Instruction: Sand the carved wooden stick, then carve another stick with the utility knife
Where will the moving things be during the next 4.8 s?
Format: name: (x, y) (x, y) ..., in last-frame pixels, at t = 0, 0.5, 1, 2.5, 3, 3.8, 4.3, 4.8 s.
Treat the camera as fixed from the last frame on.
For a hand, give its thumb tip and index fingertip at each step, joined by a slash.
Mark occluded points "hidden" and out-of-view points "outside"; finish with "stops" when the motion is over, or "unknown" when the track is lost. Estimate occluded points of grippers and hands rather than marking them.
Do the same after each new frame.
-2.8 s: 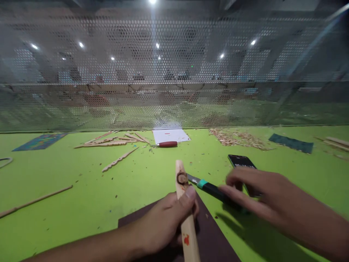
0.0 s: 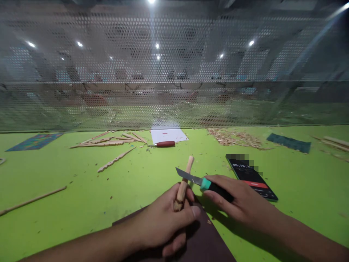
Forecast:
wooden stick with dark knot: (183, 186) (184, 184) (184, 185) (183, 182) (182, 185) (177, 200) stops
black and teal utility knife: (210, 187) (207, 200) (206, 207) (210, 198) (209, 197) (207, 193) (211, 188) (208, 203)
left hand: (206, 208)/(193, 204) (209, 213)/(196, 218) (209, 212)/(193, 213) (202, 203)/(191, 213) (201, 193)/(188, 216) (188, 190)/(190, 203) (199, 197)/(189, 209) (203, 199)/(190, 217)
right hand: (206, 191)/(202, 193) (203, 208)/(199, 205) (203, 217)/(193, 205) (207, 204)/(196, 192) (207, 206)/(197, 187) (204, 198)/(200, 194) (207, 193)/(202, 189) (203, 211)/(195, 197)

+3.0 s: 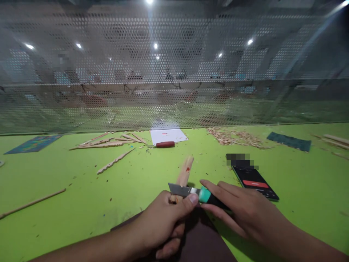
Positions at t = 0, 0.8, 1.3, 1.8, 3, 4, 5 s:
wooden stick with dark knot: (182, 186) (177, 201) (179, 202) (179, 201) (175, 205) stops
black and teal utility knife: (209, 197) (208, 193) (212, 188) (208, 204) (215, 176) (231, 154) (211, 190)
left hand: (201, 194)/(188, 218) (188, 191)/(191, 204) (199, 198)/(189, 210) (204, 200)/(191, 219) (192, 193)/(187, 207) (195, 194)/(185, 217) (198, 197)/(188, 224)
right hand: (207, 207)/(197, 187) (204, 198)/(201, 195) (208, 194)/(202, 189) (204, 212)/(196, 198) (212, 181)/(206, 171) (225, 155)/(224, 154) (211, 190)/(203, 180)

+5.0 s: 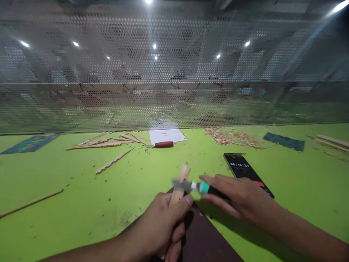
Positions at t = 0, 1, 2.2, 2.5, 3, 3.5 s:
wooden stick with dark knot: (174, 205) (176, 214) (174, 201) (185, 184) (185, 172) (184, 215)
black and teal utility knife: (209, 189) (211, 187) (215, 175) (222, 174) (228, 169) (222, 177)
left hand: (196, 196)/(187, 223) (196, 196)/(193, 206) (177, 178)/(189, 184) (184, 173)/(186, 169) (173, 166)/(181, 166) (207, 211)/(203, 217)
right hand: (209, 189)/(201, 179) (206, 193)/(208, 195) (210, 179)/(206, 175) (205, 182)/(210, 182) (210, 174)/(210, 175) (209, 179)/(203, 181)

